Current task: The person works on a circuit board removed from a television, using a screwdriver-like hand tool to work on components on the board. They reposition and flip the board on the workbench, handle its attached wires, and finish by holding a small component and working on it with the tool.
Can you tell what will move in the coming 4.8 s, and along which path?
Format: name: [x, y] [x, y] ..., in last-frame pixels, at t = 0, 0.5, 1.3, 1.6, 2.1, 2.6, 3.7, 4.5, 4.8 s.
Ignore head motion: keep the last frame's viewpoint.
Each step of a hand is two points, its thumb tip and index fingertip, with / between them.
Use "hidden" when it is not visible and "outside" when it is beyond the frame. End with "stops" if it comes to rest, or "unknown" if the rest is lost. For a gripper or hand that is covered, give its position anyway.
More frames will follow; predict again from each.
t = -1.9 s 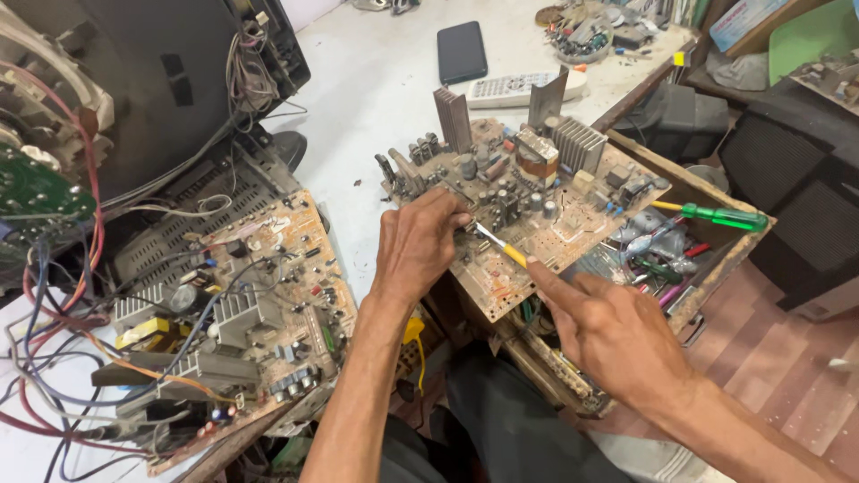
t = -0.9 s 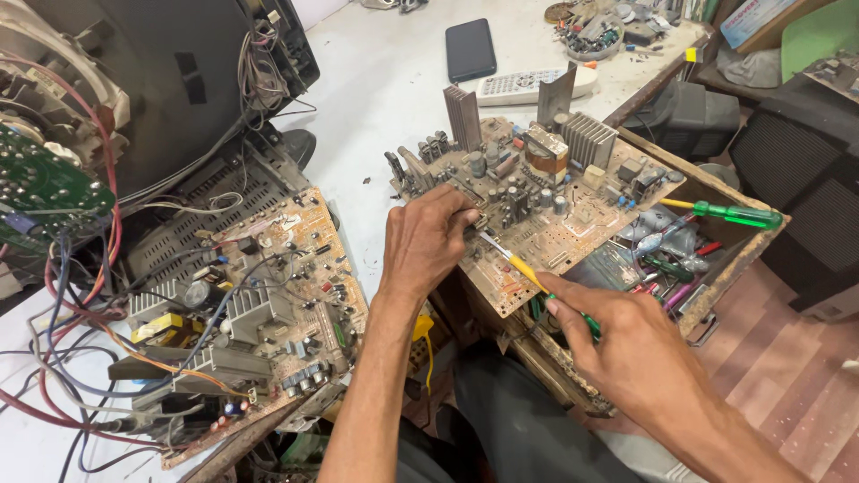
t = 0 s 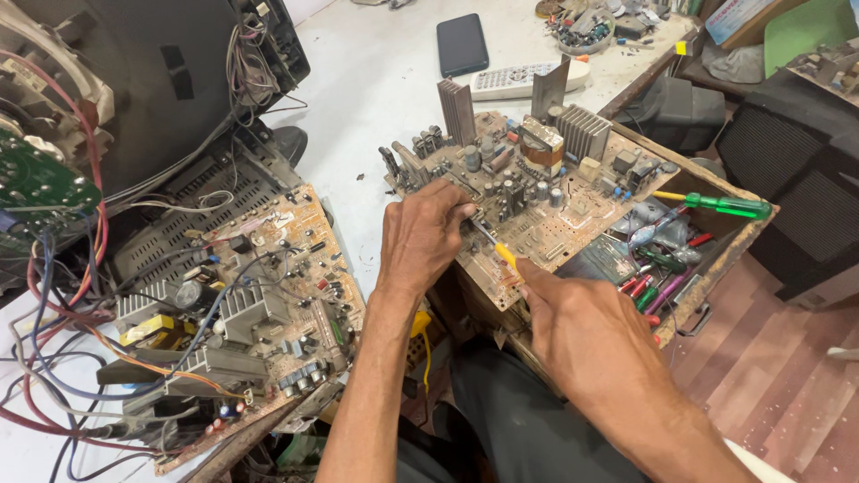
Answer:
short screwdriver with yellow shaft and green handle: [510, 258] [516, 268] [522, 270] [531, 262] [528, 262] [526, 255] [523, 263] [578, 249] [627, 321]
left hand: [469, 207]/[466, 208] [464, 203]/[463, 205] [462, 204]/[462, 207] [466, 208]/[464, 211] [462, 206]/[459, 212] [458, 207]/[456, 211] [463, 211]/[456, 214] [439, 191]/[435, 194] [400, 183]/[408, 188]
right hand: [534, 297]/[521, 258] [524, 286]/[518, 257] [538, 301]/[530, 265] [540, 282]/[534, 252] [543, 287]/[531, 257] [539, 277]/[530, 250] [534, 283]/[526, 254] [587, 295]/[588, 254] [671, 356]/[648, 316]

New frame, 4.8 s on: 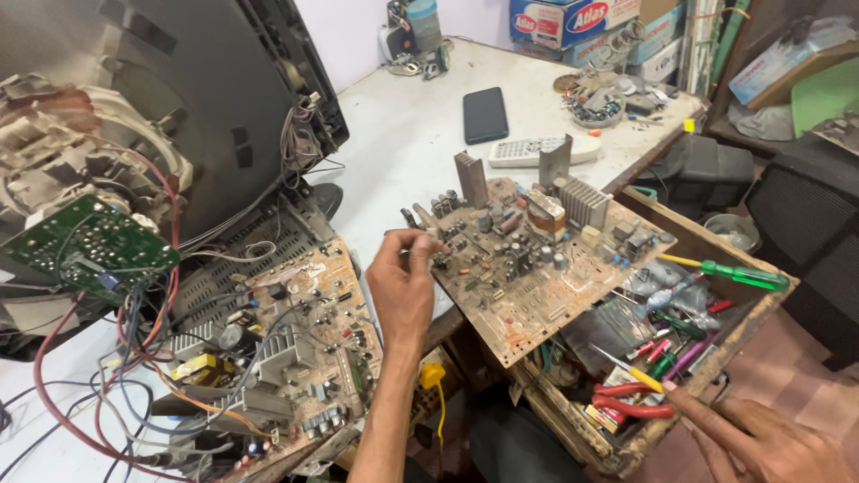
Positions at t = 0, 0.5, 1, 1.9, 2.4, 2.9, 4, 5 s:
short screwdriver with yellow shaft and green handle: [654, 384] [643, 372] [627, 354] stops
dusty brown circuit board with tall heat sinks: [533, 250] [533, 250] [543, 249] [681, 152] [487, 210] [467, 199] [467, 192] [467, 192]
thin multicolored cable with white connector: hidden [417, 263] [421, 260] [519, 322] hidden hidden [480, 407] [480, 406]
left hand: [422, 237]/[429, 241] [404, 255]/[410, 260] [408, 246]/[415, 254] [468, 346]/[473, 348] unknown
right hand: [704, 426]/[676, 380] [586, 342]/[591, 302] [476, 181]/[499, 173] [594, 75]/[561, 35] [444, 207]/[416, 194] [461, 189]/[420, 189] [475, 373]/[467, 363] [487, 380]/[476, 373]

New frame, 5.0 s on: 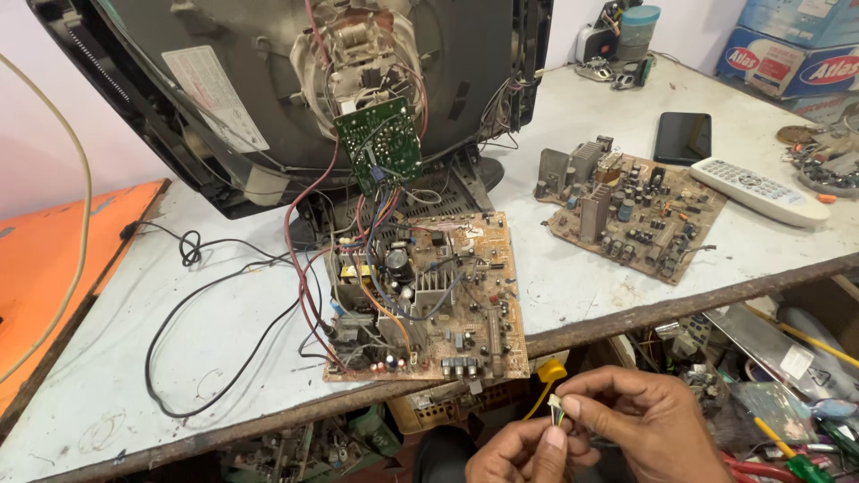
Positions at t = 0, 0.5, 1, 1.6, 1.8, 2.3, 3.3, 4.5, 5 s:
thin multicolored cable with white connector: [560, 423] [563, 450] [568, 392] [560, 382] [562, 382] [562, 380] [564, 381] [579, 335] [561, 340]
left hand: [554, 429]/[560, 420] [544, 436]/[551, 434] [507, 414]/[501, 412] [473, 363]/[467, 358] [473, 362]/[467, 352] [472, 357]/[463, 350] [546, 365]/[543, 354] [516, 397]/[508, 362] [488, 415]/[480, 385]
right hand: [578, 401]/[567, 390] [565, 405]/[560, 404] [505, 276]/[492, 245] [501, 261]/[497, 262] [508, 263]/[497, 258] [501, 252]/[490, 246] [563, 371]/[551, 335] [542, 268]/[529, 258] [508, 262]/[493, 256]

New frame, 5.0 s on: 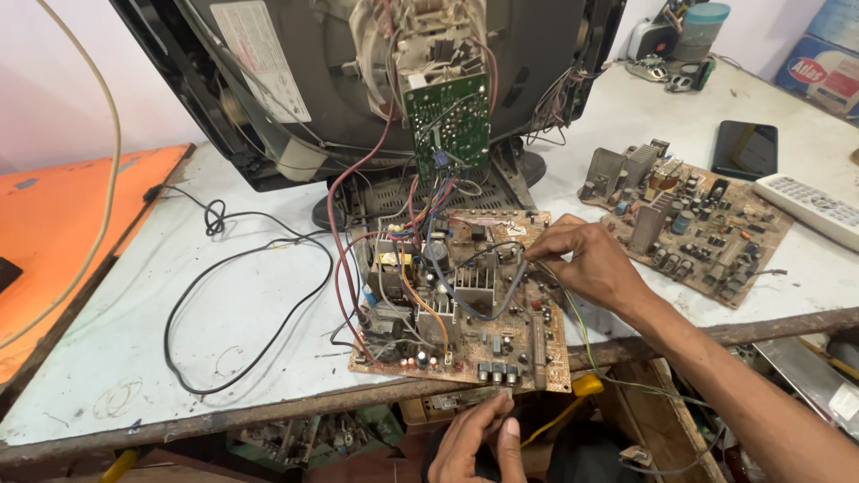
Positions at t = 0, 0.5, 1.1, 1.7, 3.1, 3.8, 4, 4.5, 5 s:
thin multicolored cable with white connector: [588, 352] [591, 351] [587, 351] [585, 350] [594, 348] [591, 346] [591, 342] [587, 347] [606, 342]
left hand: [503, 420]/[497, 388] [496, 420]/[489, 387] [483, 424]/[475, 392] [472, 422]/[462, 392] [388, 373]/[351, 341] [392, 373]/[357, 344] [392, 375]/[356, 341] [382, 376]/[353, 344] [390, 372]/[354, 338]
right hand: [539, 264]/[524, 257] [539, 264]/[526, 257] [542, 266]/[526, 261] [542, 265]/[527, 266] [531, 257]/[522, 262] [535, 262]/[530, 263] [537, 263]/[528, 265] [533, 270]/[526, 268] [562, 254]/[536, 237]

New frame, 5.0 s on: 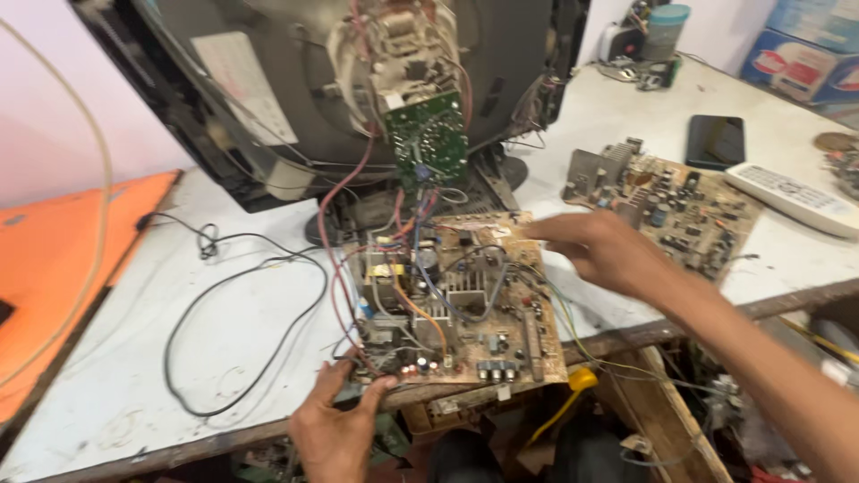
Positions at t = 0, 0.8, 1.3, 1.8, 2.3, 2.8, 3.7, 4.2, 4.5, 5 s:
wired television main board: [454, 301] [466, 290] [466, 282] [450, 286] stops
tiny circuit board on a grey wire: [638, 443] [638, 443] [638, 443] [638, 443] [635, 453] outside outside outside outside outside
left hand: [391, 382]/[353, 350] [413, 409]/[372, 365] [400, 377]/[385, 358] [356, 411]/[348, 394] outside/[621, 448] [598, 452]/[611, 466] outside outside outside outside

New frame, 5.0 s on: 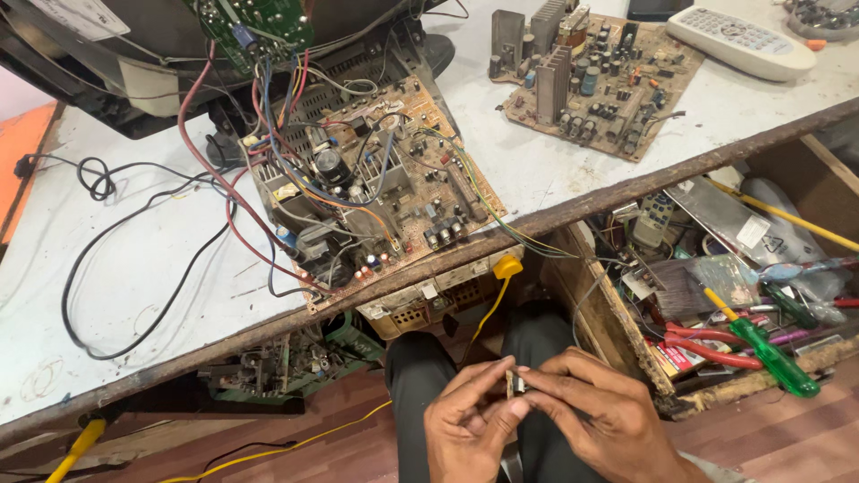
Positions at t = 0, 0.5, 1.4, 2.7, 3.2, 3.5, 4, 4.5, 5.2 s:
short screwdriver with yellow shaft and green handle: [742, 325] [742, 325] [742, 325] [742, 325] [742, 325] [742, 325] [737, 325] [781, 334] [685, 457]
tiny circuit board on a grey wire: [514, 384] [524, 393] [528, 386] [545, 404] [531, 412] [549, 412] [549, 392] [541, 386] [551, 379]
left hand: [525, 403]/[513, 363] [529, 404]/[522, 373] [528, 393]/[526, 360] [565, 421]/[546, 384] [526, 416]/[522, 387] [538, 423]/[540, 398] [541, 397]/[533, 382] [525, 385]/[534, 364] [527, 368]/[540, 367]
right hand: [538, 401]/[528, 369] [546, 396]/[547, 382] [554, 392]/[546, 382] [561, 402]/[560, 395] [553, 415]/[546, 402] [578, 416]/[559, 396] [729, 356]/[741, 326] [791, 360]/[796, 324] outside/[718, 432]

